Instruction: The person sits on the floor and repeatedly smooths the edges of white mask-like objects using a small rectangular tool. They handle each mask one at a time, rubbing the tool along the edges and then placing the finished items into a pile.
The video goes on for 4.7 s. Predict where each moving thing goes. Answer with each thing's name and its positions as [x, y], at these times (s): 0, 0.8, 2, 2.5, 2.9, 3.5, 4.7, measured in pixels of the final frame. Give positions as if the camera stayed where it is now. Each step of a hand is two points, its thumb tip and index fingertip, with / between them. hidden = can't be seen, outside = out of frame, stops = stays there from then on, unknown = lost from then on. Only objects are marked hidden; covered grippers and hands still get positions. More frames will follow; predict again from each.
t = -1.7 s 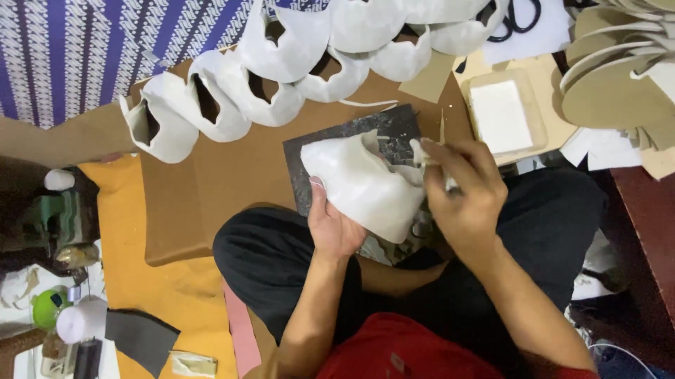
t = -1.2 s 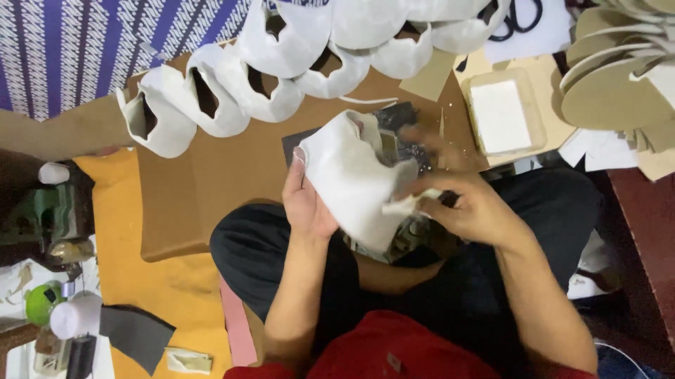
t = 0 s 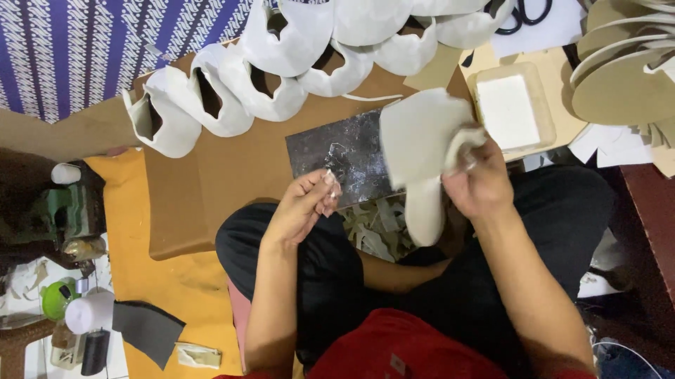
white mask-like piece with tan underside: [422, 153] [395, 159] [388, 154] [386, 155] [386, 155] [374, 134] [379, 156]
small off-white rectangular rubbing tool: [462, 145] [432, 117] [520, 90] [512, 90] [481, 118] [354, 146] [421, 132]
left hand: [332, 178]/[330, 184] [335, 111]/[333, 110] [393, 154]/[387, 120] [389, 161]/[406, 140] [381, 162]/[374, 158] [355, 177]/[345, 136] [361, 177]/[344, 136]
right hand: [455, 150]/[455, 128] [433, 124]/[425, 112] [525, 94]/[526, 86] [511, 94]/[515, 97] [482, 125]/[486, 118] [357, 150]/[354, 142] [419, 138]/[415, 136]

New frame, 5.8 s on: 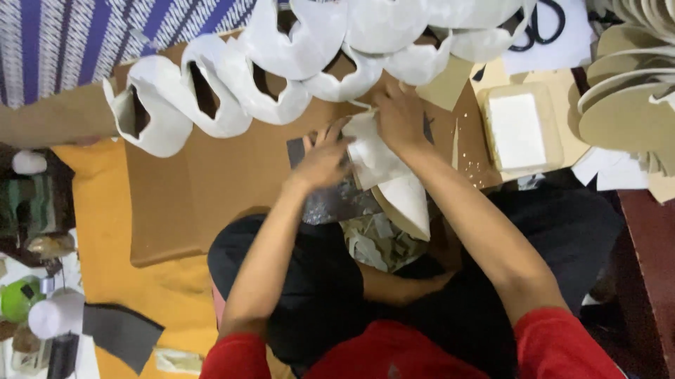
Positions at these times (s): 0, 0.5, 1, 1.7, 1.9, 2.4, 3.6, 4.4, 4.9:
white mask-like piece with tan underside: [385, 168] [387, 154] [389, 153] [384, 163] [387, 159] [387, 155] [380, 159] [384, 158] [392, 159]
small off-white rectangular rubbing tool: hidden [358, 185] [352, 188] [374, 155] [381, 117] [365, 92] [384, 139] [379, 117] [378, 94]
left hand: [355, 167]/[355, 138] [331, 136]/[357, 128] [358, 159]/[355, 130] [361, 184]/[355, 136] [361, 186]/[354, 146] [359, 186]/[354, 159] [358, 152]/[349, 126] [363, 168]/[347, 124] [366, 172]/[344, 121]
right hand: [378, 110]/[377, 103] [366, 173]/[359, 174] [362, 187]/[353, 183] [380, 151]/[376, 145] [380, 123]/[378, 120] [371, 99]/[369, 98] [381, 158]/[375, 153] [380, 123]/[376, 120] [380, 103]/[375, 92]

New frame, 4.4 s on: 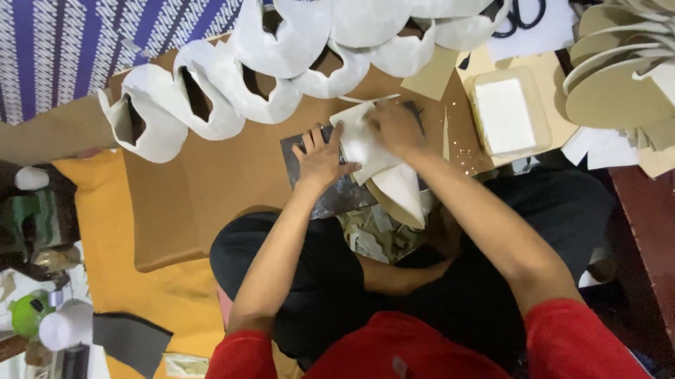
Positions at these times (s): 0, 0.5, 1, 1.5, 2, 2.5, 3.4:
white mask-like piece with tan underside: [378, 158] [385, 158] [382, 160] [380, 154] [382, 159] [384, 157] [344, 169]
small off-white rectangular rubbing tool: [370, 119] [368, 97] [365, 100] [396, 132] [415, 154] [400, 125] [387, 139]
left hand: [357, 168]/[340, 128] [360, 172]/[336, 124] [362, 171]/[336, 123] [360, 170]/[336, 123] [362, 169]/[337, 122] [362, 169]/[339, 122] [302, 123]/[323, 119]
right hand: [371, 125]/[368, 121] [370, 105]/[365, 95] [368, 101]/[366, 94] [396, 135]/[395, 129] [420, 151]/[420, 146] [403, 129]/[406, 116] [382, 143]/[382, 129]

